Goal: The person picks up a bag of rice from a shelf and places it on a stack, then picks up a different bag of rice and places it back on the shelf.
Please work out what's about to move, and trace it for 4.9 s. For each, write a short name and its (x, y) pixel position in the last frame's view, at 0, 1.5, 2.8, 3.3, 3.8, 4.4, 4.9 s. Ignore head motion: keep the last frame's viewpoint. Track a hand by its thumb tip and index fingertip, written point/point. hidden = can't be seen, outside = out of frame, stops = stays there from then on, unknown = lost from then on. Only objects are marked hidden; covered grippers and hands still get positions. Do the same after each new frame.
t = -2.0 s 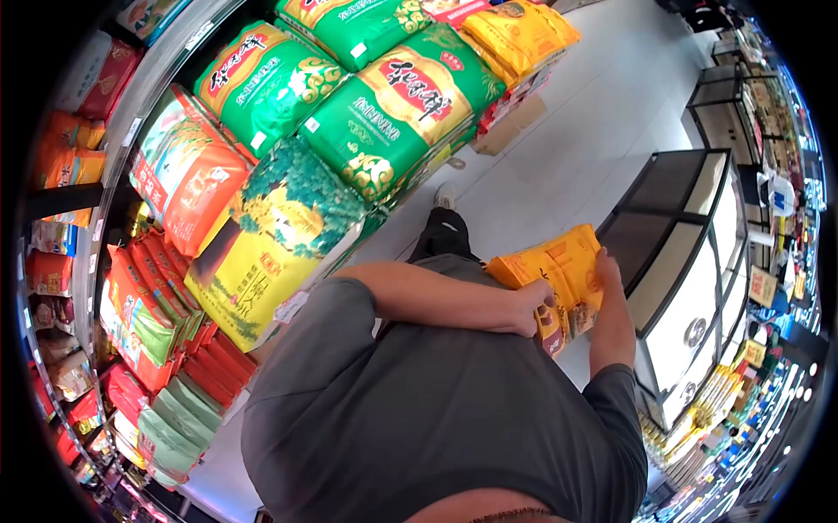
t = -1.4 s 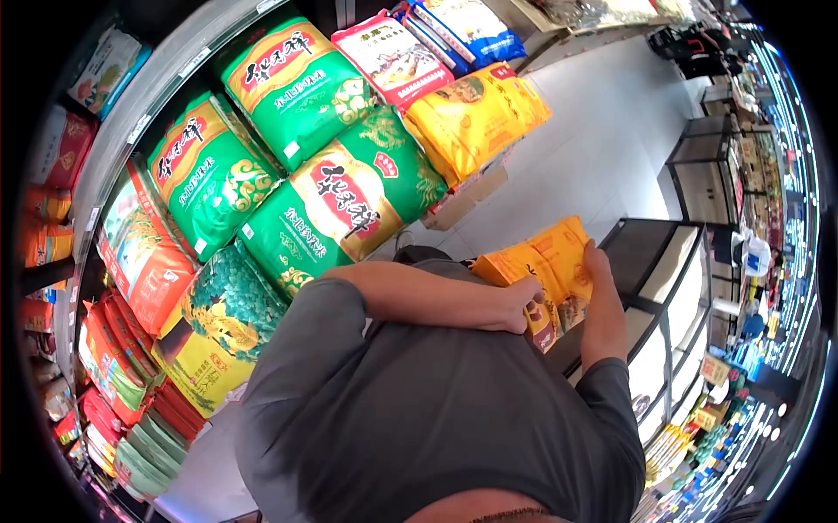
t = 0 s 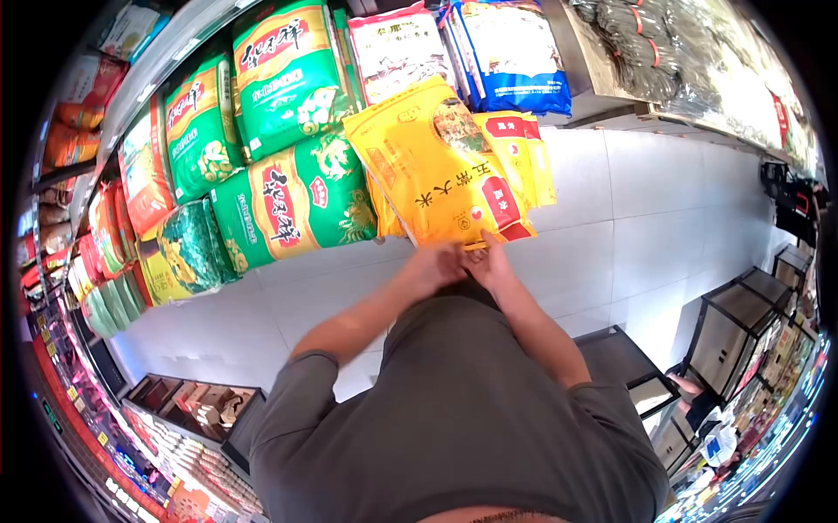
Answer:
yellow rice bag: (432, 167) (459, 171) (427, 175) stops
left hand: (451, 244)/(456, 242) (373, 200)/(375, 204) (329, 389)/(333, 386) (280, 354)/(284, 350) (217, 354)/(221, 351) (199, 353)/(201, 350) (205, 380)/(208, 378)
right hand: (480, 232)/(471, 233) (554, 163)/(558, 164) (388, 237)/(414, 221) (290, 277)/(292, 259) (270, 244)/(282, 242) (217, 228)/(229, 230) (198, 254)/(204, 253)

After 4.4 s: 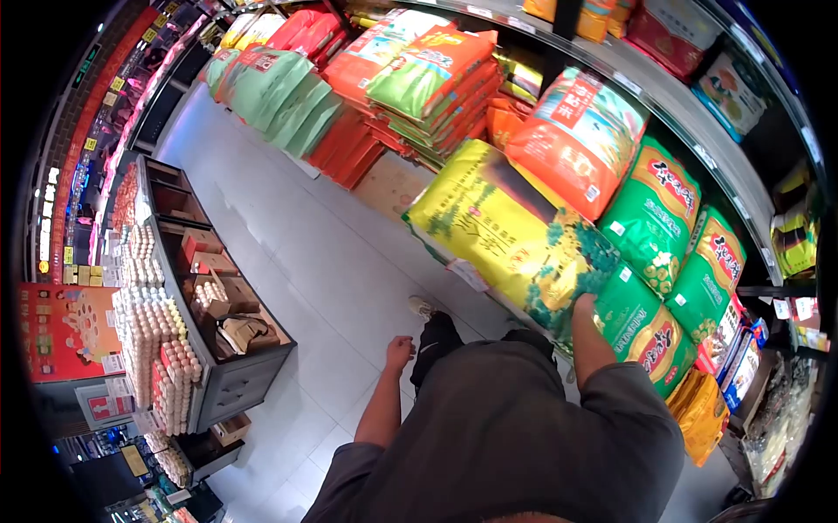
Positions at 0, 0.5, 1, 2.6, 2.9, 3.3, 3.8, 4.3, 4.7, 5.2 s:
left hand: (408, 338)/(411, 335) (332, 340)/(336, 340) (310, 267)/(315, 269) (102, 147)/(96, 146) (108, 134)/(105, 126) (121, 103)/(117, 101) (150, 89)/(148, 86) (211, 102)/(215, 103) (227, 91)/(229, 92) (230, 98)/(230, 102)
right hand: (592, 291)/(587, 299) (542, 272)/(554, 284) (492, 231)/(506, 237) (114, 108)/(110, 103) (129, 89)/(126, 83) (138, 72)/(136, 67) (154, 75)/(151, 74) (210, 93)/(210, 99) (217, 77)/(219, 78) (242, 48)/(247, 42)

